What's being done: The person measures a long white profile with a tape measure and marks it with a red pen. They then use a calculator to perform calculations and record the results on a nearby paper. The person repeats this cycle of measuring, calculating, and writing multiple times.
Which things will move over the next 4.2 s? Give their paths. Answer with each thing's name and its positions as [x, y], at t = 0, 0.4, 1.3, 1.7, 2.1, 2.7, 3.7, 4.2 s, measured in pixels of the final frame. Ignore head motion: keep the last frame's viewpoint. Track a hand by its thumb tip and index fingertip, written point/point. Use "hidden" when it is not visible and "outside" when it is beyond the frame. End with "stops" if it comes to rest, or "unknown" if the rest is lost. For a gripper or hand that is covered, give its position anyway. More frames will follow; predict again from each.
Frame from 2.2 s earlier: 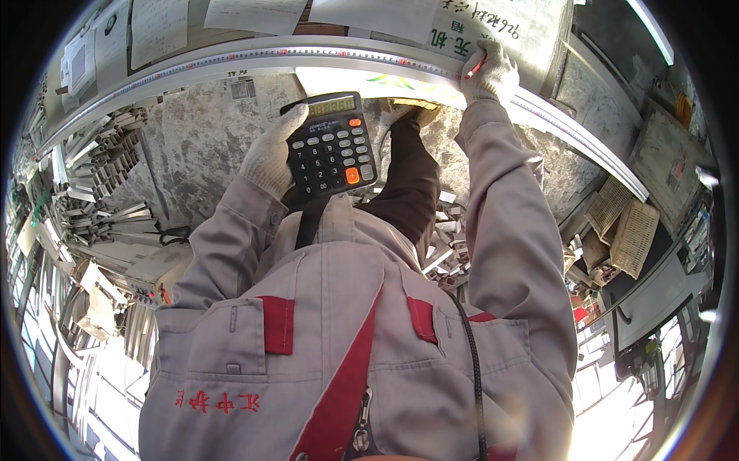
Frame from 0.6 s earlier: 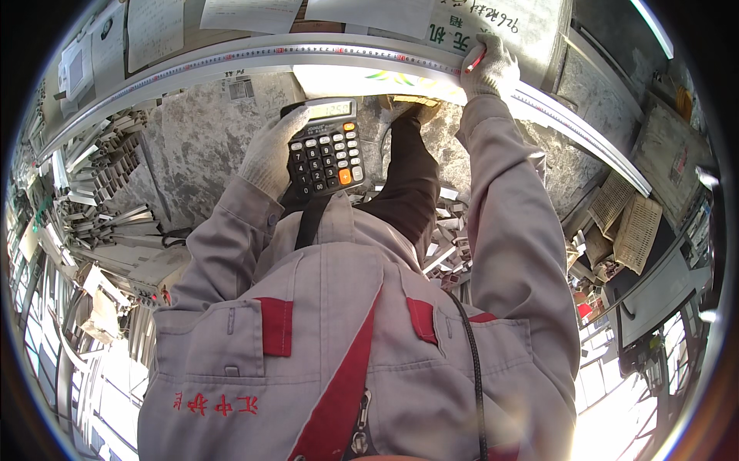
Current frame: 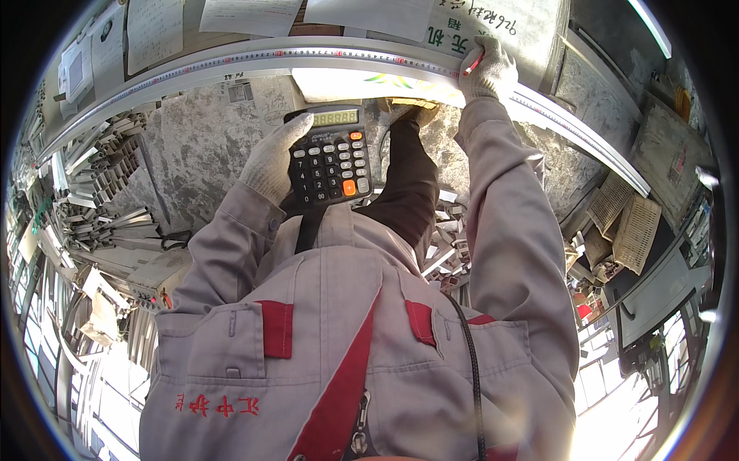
black calculator: [328, 153] [331, 157] [335, 164] [340, 169] [339, 169] [345, 189] [333, 195] [337, 197]
left hand: [302, 121]/[317, 118] [306, 120]/[324, 123] [314, 124]/[331, 128] [321, 124]/[338, 130] [321, 128]/[335, 132] [338, 147]/[353, 145] [327, 159]/[346, 149] [328, 161]/[342, 160]
right hand: [480, 48]/[478, 41] [479, 48]/[476, 41] [459, 65]/[477, 41] [473, 50]/[477, 42] [475, 53]/[477, 43] [474, 53]/[478, 43] [481, 50]/[480, 44] [481, 50]/[480, 43]

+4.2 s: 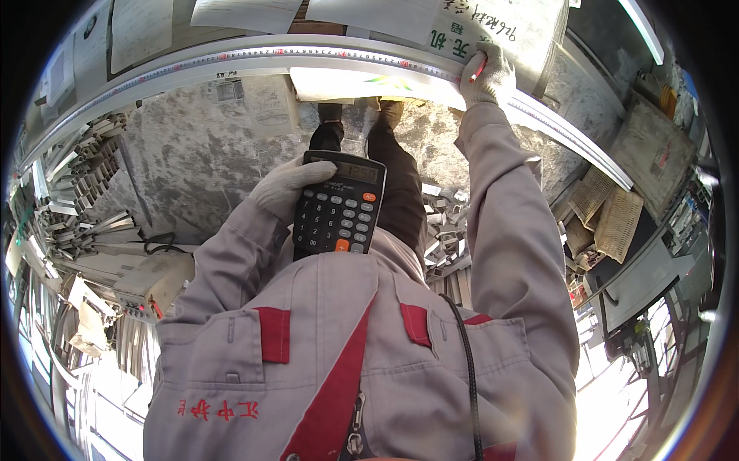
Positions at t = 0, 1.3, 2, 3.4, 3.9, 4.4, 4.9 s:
black calculator: [339, 202] [361, 209] [341, 206] [272, 134] [279, 156] [304, 186] [334, 180]
red pencil: [479, 69] [489, 97] [497, 194] hidden hidden [520, 202] [488, 222]
left hand: [332, 165]/[343, 164] [337, 183]/[351, 179] [312, 182]/[327, 180] [245, 100]/[281, 90] [243, 131]/[261, 121] [272, 160]/[287, 155] [309, 147]/[316, 140]
right hand: [478, 53]/[477, 47] [490, 73]/[488, 66] [494, 185]/[495, 180] [448, 212]/[450, 207] [470, 200]/[473, 195] [503, 167]/[497, 155] [467, 189]/[461, 172]

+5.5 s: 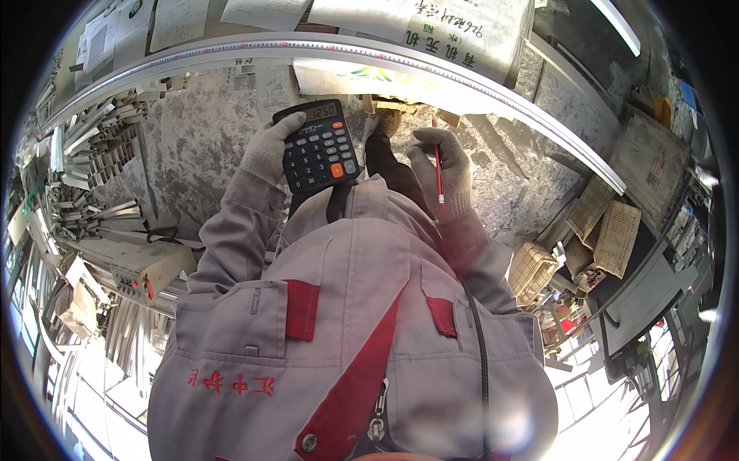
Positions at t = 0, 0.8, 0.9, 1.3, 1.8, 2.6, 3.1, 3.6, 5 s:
black calculator: [316, 146] [336, 129] [337, 128] [339, 127] [347, 117] [335, 124] [334, 127] [336, 129] [345, 122]
red pencil: [439, 171] [395, 177] [392, 177] [380, 170] [355, 168] [395, 173] [401, 177] [456, 169] [490, 91]
left hand: [301, 116]/[308, 117] [324, 93]/[330, 97] [327, 90]/[332, 94] [333, 90]/[336, 92] [346, 86]/[351, 86] [322, 89]/[326, 89] [321, 95]/[324, 98] [327, 96]/[330, 98] [340, 88]/[346, 83]
right hand: [412, 151]/[416, 135] [383, 164]/[373, 155] [382, 166]/[371, 157] [377, 161]/[364, 156] [349, 167]/[339, 164] [380, 161]/[371, 156] [384, 158]/[377, 156] [428, 137]/[426, 116] [462, 74]/[458, 73]

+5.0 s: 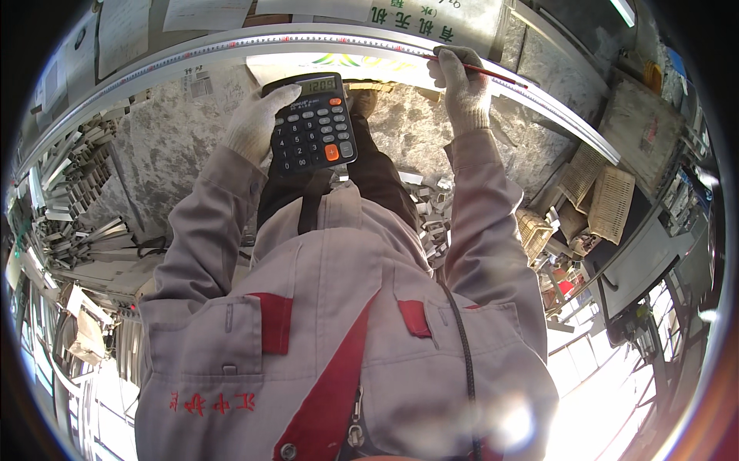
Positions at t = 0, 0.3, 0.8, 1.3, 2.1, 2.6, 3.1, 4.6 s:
red pencil: [476, 69] [447, 52] [465, 46] [428, 36] [406, 26] [405, 29] [405, 29] [397, 27]
left hand: [298, 87]/[305, 78] [294, 86]/[298, 80] [291, 85]/[293, 84] [289, 87]/[291, 87] [291, 94]/[292, 93] [298, 91]/[298, 94] [300, 91]/[302, 94] [301, 102]/[304, 102]
right hand: [441, 52]/[436, 50] [413, 42]/[411, 36] [429, 32]/[427, 32] [394, 30]/[390, 29] [367, 27]/[366, 29] [364, 28]/[363, 29] [364, 29]/[364, 30] [358, 28]/[357, 30]

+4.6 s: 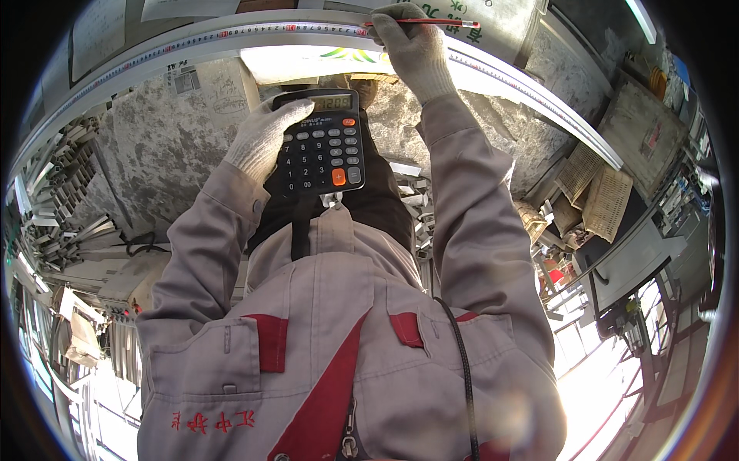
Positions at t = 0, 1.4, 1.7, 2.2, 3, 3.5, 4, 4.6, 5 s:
black calculator: [316, 141] [318, 143] [315, 147] [313, 154] [311, 148] [320, 130] [337, 131] [343, 122] [330, 123]
red pencil: [424, 22] [426, 27] [423, 35] [423, 47] [434, 59] [403, 190] [388, 195] [359, 203] [363, 210]
left hand: [306, 104]/[308, 101] [306, 103]/[311, 103] [305, 107]/[310, 107] [304, 116]/[309, 117] [299, 113]/[303, 112] [306, 90]/[311, 85] [330, 87]/[335, 82] [340, 89]/[345, 85] [320, 79]/[325, 76]
right hand: [377, 19]/[375, 21] [378, 21]/[377, 18] [374, 24]/[374, 20] [380, 30]/[380, 24] [394, 36]/[391, 29] [373, 163]/[368, 159] [371, 175]/[368, 171] [337, 194]/[332, 192] [336, 195]/[334, 198]

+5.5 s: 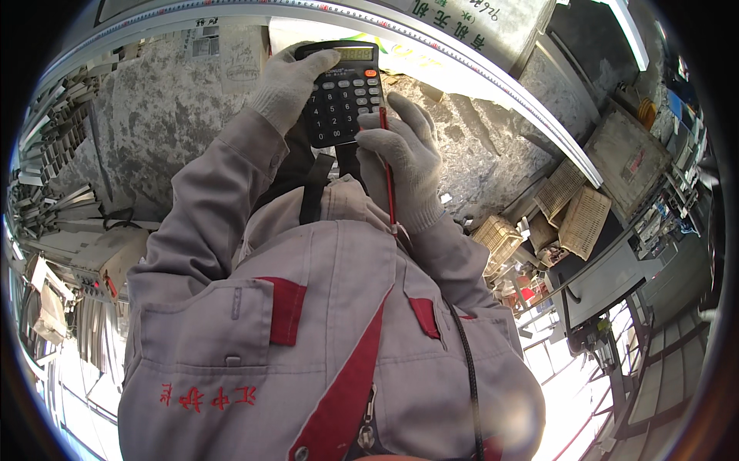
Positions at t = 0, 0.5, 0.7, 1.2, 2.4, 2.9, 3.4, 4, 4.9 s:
red pencil: [388, 165] [404, 170] [394, 175] [451, 161] [501, 71] [494, 61] [479, 50] stops
left hand: [336, 54]/[340, 52] [333, 59]/[336, 59] [330, 61]/[333, 61] [338, 64]/[340, 66] [349, 50]/[346, 49] [351, 54]/[348, 53] [354, 56]/[351, 58] [350, 61]/[345, 60] [353, 62]/[348, 60]
right hand: [364, 144]/[366, 138] [388, 147]/[389, 143] [381, 151]/[381, 146] [434, 127]/[432, 109] [467, 48]/[462, 46] [463, 41]/[459, 38] [446, 35]/[441, 34] stops

